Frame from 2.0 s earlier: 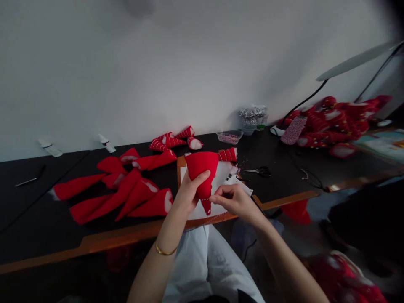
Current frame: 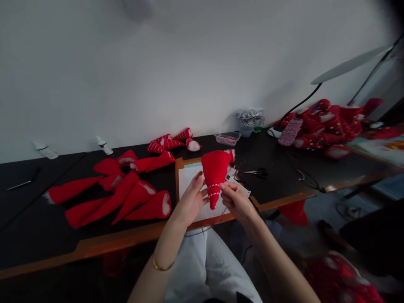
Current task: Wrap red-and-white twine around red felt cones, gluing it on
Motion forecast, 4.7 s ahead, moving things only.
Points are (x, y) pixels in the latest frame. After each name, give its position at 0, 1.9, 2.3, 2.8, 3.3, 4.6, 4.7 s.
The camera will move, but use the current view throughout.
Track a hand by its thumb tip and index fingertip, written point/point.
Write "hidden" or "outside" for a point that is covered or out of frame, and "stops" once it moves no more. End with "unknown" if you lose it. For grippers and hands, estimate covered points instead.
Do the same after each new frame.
red felt cone: (215, 174) (207, 184) (205, 182) (206, 187) stops
red-and-white twine: (218, 186) (213, 195) (215, 191) (215, 192) (214, 190) (217, 190) (214, 192)
left hand: (203, 174)/(208, 172) (194, 165)/(213, 168) (205, 174)/(186, 162) (201, 169)/(213, 174) (194, 168)/(211, 170) (201, 171)/(190, 165) (207, 175)/(195, 165)
right hand: (220, 185)/(222, 193) (213, 193)/(214, 198) (211, 191)/(214, 194) (219, 193)/(220, 198) (216, 191)/(221, 197) (217, 189)/(216, 193) (214, 192)/(213, 194)

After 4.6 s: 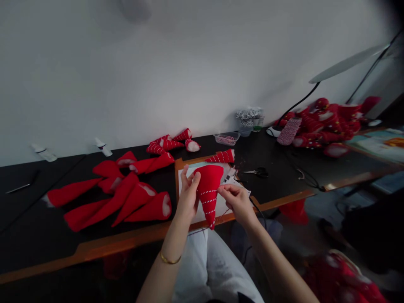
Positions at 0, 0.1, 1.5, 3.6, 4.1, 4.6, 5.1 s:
red felt cone: (209, 189) (207, 187) (207, 190) (210, 203) (207, 197) (209, 207) (211, 186)
red-and-white twine: (217, 190) (214, 193) (211, 200) (218, 190) (221, 192) (222, 189) (213, 192)
left hand: (200, 172)/(189, 166) (206, 176)/(194, 166) (215, 186)/(197, 168) (200, 177)/(212, 178) (207, 182)/(205, 174) (198, 178)/(218, 189) (226, 199)/(201, 171)
right hand: (217, 189)/(216, 193) (213, 193)/(213, 194) (211, 198)/(216, 203) (220, 189)/(219, 194) (221, 193)/(224, 199) (223, 188)/(223, 193) (214, 191)/(217, 196)

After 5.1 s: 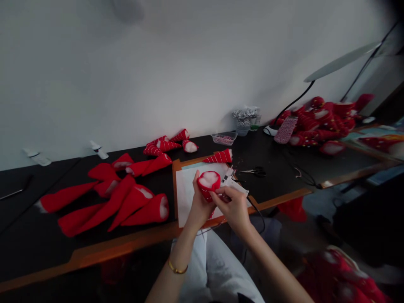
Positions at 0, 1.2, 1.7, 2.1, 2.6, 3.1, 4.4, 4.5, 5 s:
red felt cone: (208, 187) (209, 203) (220, 186) (238, 188) (233, 189) (230, 190) (202, 196) (203, 196) (206, 198)
red-and-white twine: (211, 193) (217, 194) (231, 176) (234, 178) (237, 180) (233, 179) (273, 187) (282, 190) (237, 196)
left hand: (224, 200)/(198, 172) (222, 200)/(203, 178) (216, 196)/(210, 176) (245, 217)/(230, 187) (245, 220)/(222, 187) (240, 219)/(222, 189) (203, 180)/(203, 182) (203, 180)/(203, 182) (207, 182)/(205, 182)
right hand: (212, 192)/(214, 197) (218, 194)/(217, 185) (234, 175)/(230, 177) unknown

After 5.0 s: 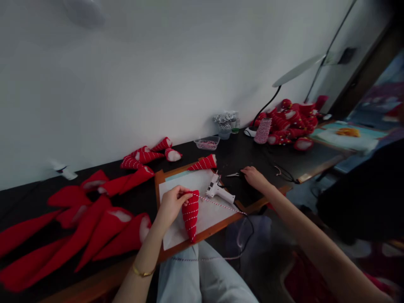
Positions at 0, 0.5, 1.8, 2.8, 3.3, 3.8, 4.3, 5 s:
red-and-white twine: (222, 205) (205, 198) (212, 258) (212, 258) (212, 258) (212, 258) (212, 258) (194, 258)
black scissors: (239, 174) (220, 212) (231, 175) stops
left hand: (191, 194)/(189, 194) (192, 193)/(190, 194) (191, 194)/(191, 191) (193, 199)/(195, 197) (193, 197)/(193, 197) (193, 197)/(193, 199) (193, 196)/(192, 201) (186, 196)/(184, 201)
right hand: (244, 175)/(240, 174) (220, 210)/(220, 223) (228, 180)/(232, 184) (194, 196)/(194, 199) (194, 199)/(194, 200) (194, 198)/(191, 199) (195, 195)/(198, 194) (205, 248)/(194, 248)

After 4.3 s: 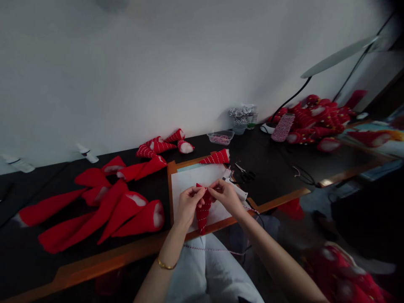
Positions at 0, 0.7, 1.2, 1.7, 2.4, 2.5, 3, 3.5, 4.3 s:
red-and-white twine: (224, 250) (205, 247) (213, 247) stops
white hot glue gun: (232, 183) (232, 183) (230, 180) (224, 194) (222, 200) stops
right hand: (209, 187)/(211, 187) (215, 240)/(205, 238) (236, 189)/(233, 184) (224, 205)/(222, 218) (220, 213)/(224, 224) (220, 212)/(224, 224) (220, 211)/(224, 224) (219, 212)/(222, 223) (221, 208)/(223, 219)

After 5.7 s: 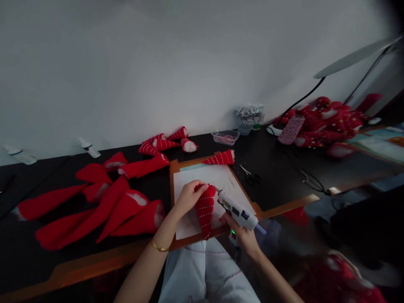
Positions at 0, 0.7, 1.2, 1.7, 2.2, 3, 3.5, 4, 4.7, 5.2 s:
red felt cone: (205, 208) (205, 209) (206, 209) (206, 209) (205, 209) (210, 211) (199, 208) (200, 202) (195, 206) (195, 206)
white hot glue gun: (238, 212) (234, 207) (234, 207) (234, 204) (233, 201) (258, 204) (255, 207) (239, 206) (226, 200) (225, 199)
left hand: (208, 185)/(209, 190) (209, 184)/(209, 191) (208, 185)/(209, 191) (210, 188)/(209, 191) (210, 189)/(210, 190) (205, 206)/(216, 199) (218, 198)/(207, 189) (206, 179)/(204, 178) (200, 177)/(199, 179) (201, 178)/(199, 179)

